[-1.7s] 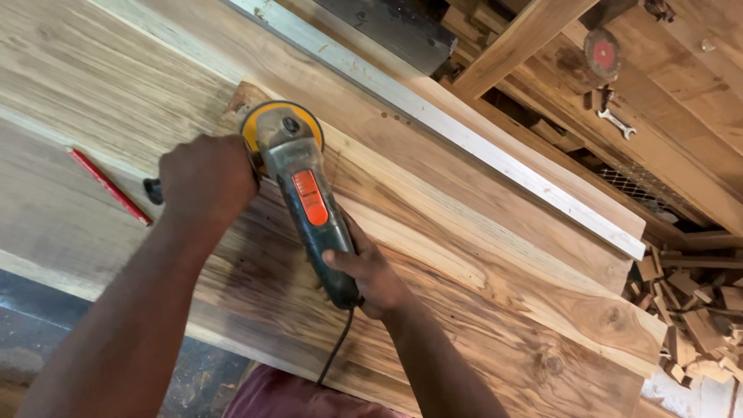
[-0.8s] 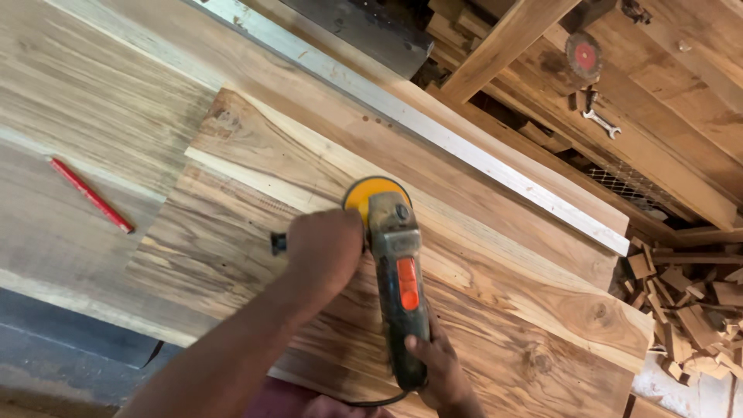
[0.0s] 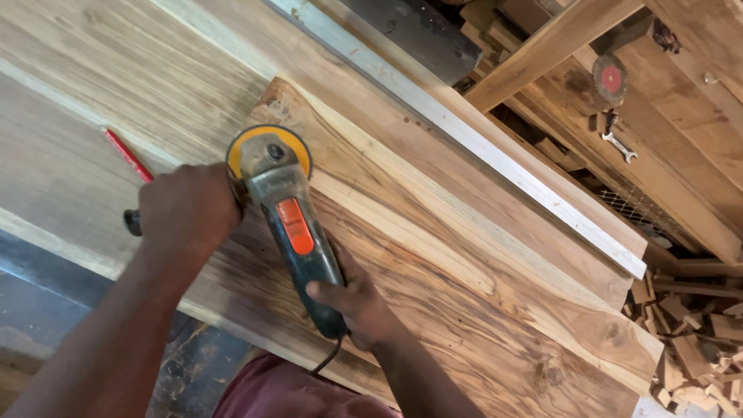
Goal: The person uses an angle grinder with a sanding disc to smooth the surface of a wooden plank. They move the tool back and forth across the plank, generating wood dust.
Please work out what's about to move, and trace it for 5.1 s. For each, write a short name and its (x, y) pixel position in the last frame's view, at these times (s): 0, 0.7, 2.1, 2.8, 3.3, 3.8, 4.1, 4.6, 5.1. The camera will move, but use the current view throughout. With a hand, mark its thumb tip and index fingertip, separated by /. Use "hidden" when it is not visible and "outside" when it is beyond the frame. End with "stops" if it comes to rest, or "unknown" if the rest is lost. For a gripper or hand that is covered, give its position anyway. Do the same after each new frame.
angle grinder with yellow sanding disc: (289, 217) (375, 288) (393, 286) (374, 219) (463, 287) (545, 342) (599, 372) (640, 408) outside
left hand: (227, 194)/(223, 196) (322, 257)/(319, 258) (345, 243)/(341, 245) (334, 186)/(320, 179) (425, 248)/(418, 243) (522, 303)/(508, 292) (576, 321)/(564, 317) (623, 352)/(614, 349) (631, 376)/(618, 373)
right hand: (310, 289)/(313, 231) (389, 372)/(389, 309) (406, 349)/(382, 306) (372, 241)/(361, 226) (464, 316)/(452, 288) (555, 376)/(537, 347) (614, 403)/(592, 375) outside/(632, 408) outside

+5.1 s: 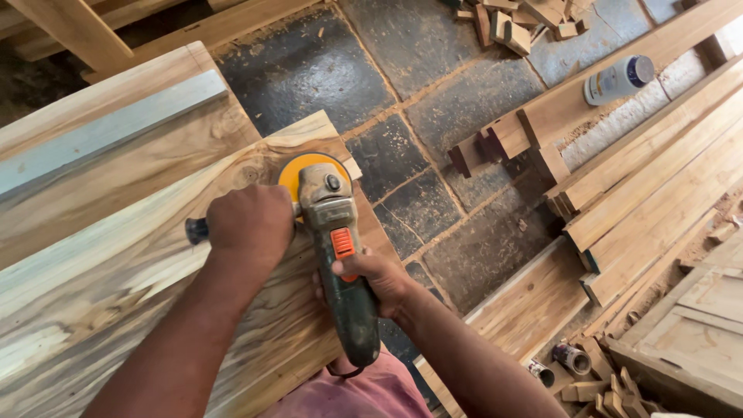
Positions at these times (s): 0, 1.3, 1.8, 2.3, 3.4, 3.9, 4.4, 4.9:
angle grinder with yellow sanding disc: (337, 244) (324, 255) (271, 280) (247, 308) (365, 271) (342, 273) (357, 249) (319, 267)
left hand: (275, 207)/(272, 214) (256, 217)/(255, 221) (191, 257)/(191, 259) (192, 310)/(178, 302) (301, 274)/(301, 277) (278, 259)/(275, 264) (292, 213)/(290, 218) (248, 243)/(245, 249)
right hand: (338, 268)/(322, 264) (327, 276)/(306, 277) (272, 310)/(256, 302) (253, 345)/(245, 316) (382, 306)/(363, 295) (354, 305)/(338, 297) (361, 273)/(337, 265) (326, 293)/(304, 292)

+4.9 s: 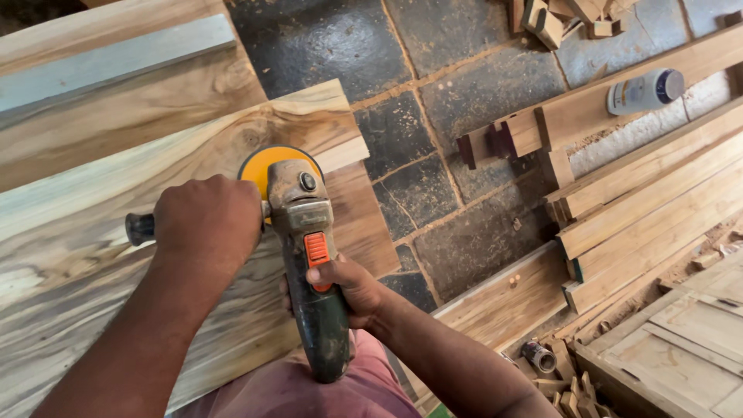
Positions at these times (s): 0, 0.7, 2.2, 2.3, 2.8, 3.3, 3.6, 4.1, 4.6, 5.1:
angle grinder with yellow sanding disc: (309, 246) (262, 260) (240, 275) (229, 280) (151, 315) (229, 281) (283, 268) (365, 265) (209, 295) outside
left hand: (238, 212)/(234, 217) (186, 239)/(186, 236) (154, 252)/(155, 248) (143, 256)/(143, 256) (83, 322)/(68, 318) (166, 298)/(162, 298) (217, 277)/(219, 276) (304, 262)/(300, 263) (133, 318)/(125, 314) outside
right hand: (313, 274)/(289, 270) (263, 296)/(257, 273) (238, 310)/(221, 309) (227, 316)/(211, 314) (151, 357)/(150, 329) (235, 327)/(238, 288) (293, 305)/(283, 282) (377, 303)/(357, 280) (232, 335)/(229, 309) outside

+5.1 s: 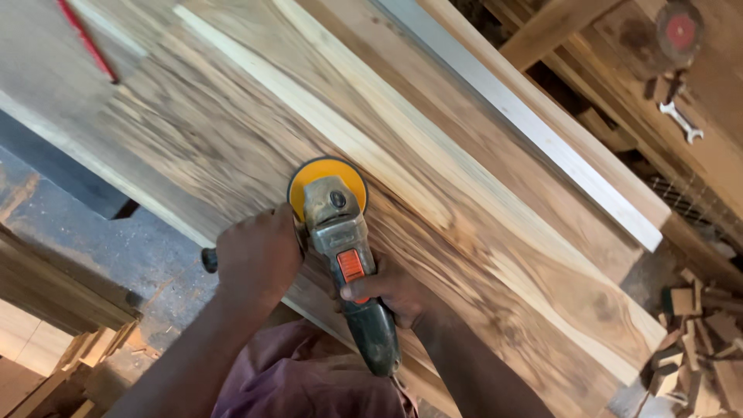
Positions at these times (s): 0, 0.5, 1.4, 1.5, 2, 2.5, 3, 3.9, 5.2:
angle grinder with yellow sanding disc: (346, 254) (225, 137) (317, 181) (321, 189) (367, 238) (399, 275) (377, 261) (214, 214) (140, 138)
left hand: (287, 229)/(284, 227) (156, 110)/(156, 106) (259, 148)/(256, 147) (266, 157)/(262, 157) (314, 196)/(310, 197) (347, 234)/(343, 233) (334, 215)/(327, 211) (148, 203)/(146, 205) (59, 125)/(46, 102)
right hand: (348, 290)/(337, 267) (213, 160)/(221, 161) (313, 214)/(310, 201) (317, 221)/(313, 207) (363, 273)/(354, 246) (398, 316)/(383, 293) (368, 301)/(356, 274) (206, 249)/(220, 236) (151, 168)/(169, 168)

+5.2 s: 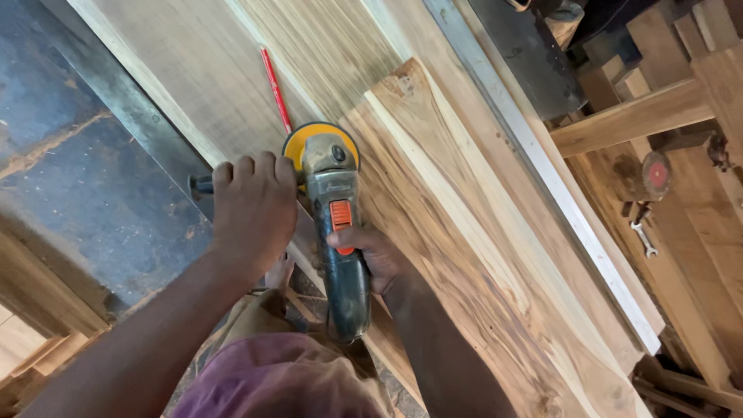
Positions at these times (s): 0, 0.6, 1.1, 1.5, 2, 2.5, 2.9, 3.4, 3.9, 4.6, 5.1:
angle grinder with yellow sanding disc: (337, 214) (374, 292) (407, 316) (348, 247) (413, 327) (359, 281) (421, 355) outside outside outside (423, 391)
left hand: (286, 196)/(282, 174) (326, 280)/(320, 254) (368, 322)/(364, 283) (307, 222)/(301, 206) (370, 295)/(372, 270) (313, 256)/(308, 245) (379, 332)/(378, 309) outside/(451, 414) outside (464, 386)/(455, 378) (405, 346)/(397, 338)
right hand: (337, 240)/(328, 232) (379, 326)/(359, 307) (408, 353)/(384, 329) (341, 277)/(328, 270) (406, 358)/(388, 331) (358, 324)/(349, 290) (414, 391)/(401, 355) outside outside outside outside/(411, 402)

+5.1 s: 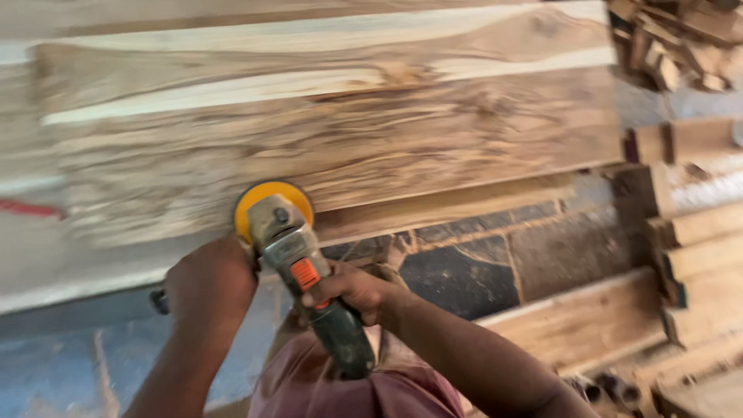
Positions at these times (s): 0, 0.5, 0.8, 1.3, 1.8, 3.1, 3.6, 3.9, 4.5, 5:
angle grinder with yellow sanding disc: (300, 268) (206, 288) (143, 287) (326, 212) (455, 205) (561, 208) (549, 206) (568, 187) (571, 148) (537, 148)
left hand: (247, 259)/(242, 261) (154, 291)/(140, 291) (90, 293)/(79, 291) (279, 205)/(267, 204) (412, 171)/(405, 170) (533, 154)/(525, 158) (518, 155)/(513, 157) (540, 131)/(532, 135) (537, 106)/(529, 105) (495, 111)/(488, 112)
right hand: (308, 301)/(297, 286) (209, 322)/(207, 303) (135, 317)/(141, 306) (337, 238)/(327, 227) (461, 226)/(444, 213) (579, 219)/(551, 207) (565, 222)/(542, 205) (585, 195)/(556, 188) (588, 158)/(564, 156) (554, 159)/(533, 154)

